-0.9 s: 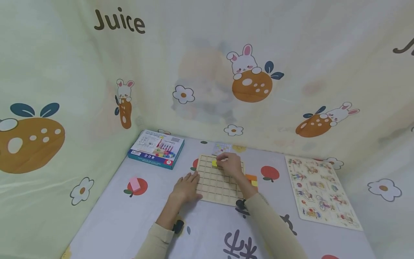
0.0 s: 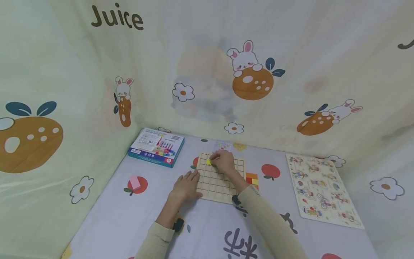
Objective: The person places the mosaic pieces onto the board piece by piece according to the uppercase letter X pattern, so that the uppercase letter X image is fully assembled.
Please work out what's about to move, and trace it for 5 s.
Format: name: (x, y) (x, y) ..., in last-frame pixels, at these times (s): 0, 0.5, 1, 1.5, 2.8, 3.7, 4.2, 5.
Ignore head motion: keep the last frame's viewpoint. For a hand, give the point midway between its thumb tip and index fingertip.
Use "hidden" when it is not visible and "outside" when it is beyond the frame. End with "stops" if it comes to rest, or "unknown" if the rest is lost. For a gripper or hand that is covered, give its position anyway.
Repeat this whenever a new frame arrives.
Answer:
yellow square tile: (256, 194) (256, 194) (256, 194) (256, 194) (254, 196) (240, 179) (228, 171) (215, 168)
right hand: (217, 159) (231, 159) (250, 169) (262, 188) (259, 195) (249, 174) (236, 166) (224, 163)

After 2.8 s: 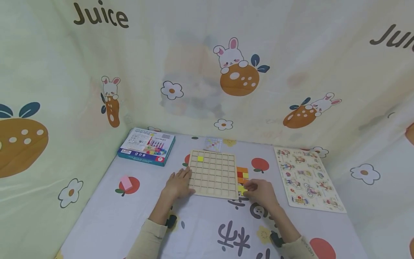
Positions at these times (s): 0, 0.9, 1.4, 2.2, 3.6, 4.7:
yellow square tile: (245, 189) (231, 173) (219, 167) (207, 164) stops
right hand: (250, 188) (239, 169) (227, 162) (215, 159) (242, 168) (247, 171)

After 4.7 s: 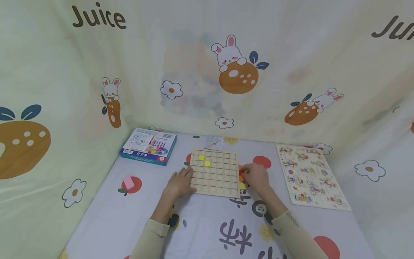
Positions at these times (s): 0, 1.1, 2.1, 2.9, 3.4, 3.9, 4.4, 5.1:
red square tile: (241, 173) (242, 173) (227, 168) (214, 170) stops
right hand: (248, 170) (248, 170) (235, 163) (222, 164) (222, 165) (232, 163) (250, 166) (255, 171)

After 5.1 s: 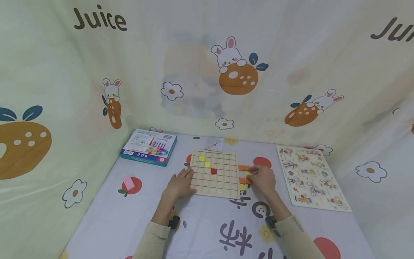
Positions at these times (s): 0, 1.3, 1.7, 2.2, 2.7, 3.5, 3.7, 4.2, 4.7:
yellow square tile: (247, 173) (232, 173) (224, 175) (220, 178) stops
right hand: (255, 172) (240, 169) (232, 170) (228, 172) (229, 172) (247, 175) (249, 181) (250, 184) (251, 178)

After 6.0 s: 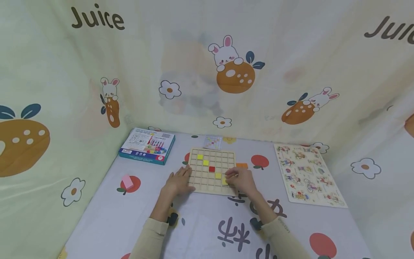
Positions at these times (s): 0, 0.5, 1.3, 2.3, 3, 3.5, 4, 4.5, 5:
orange square tile: (239, 178) (239, 178) (239, 178) (239, 172) (227, 161) stops
right hand: (232, 176) (233, 178) (247, 170) (246, 166) (234, 155) (231, 154) (233, 157) (241, 165) (251, 178)

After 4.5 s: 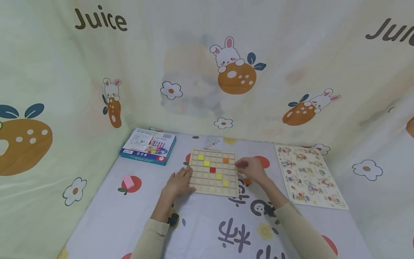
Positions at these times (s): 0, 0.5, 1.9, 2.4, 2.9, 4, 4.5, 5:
orange square tile: (248, 181) (248, 182) (233, 168) (224, 163) (219, 165) stops
orange square tile: (240, 167) (240, 167) (240, 167) (240, 167) (240, 167) (240, 167) (240, 167) (225, 167)
right hand: (242, 166) (252, 179) (240, 161) (231, 158) (227, 160) (246, 164) (247, 164) (232, 164)

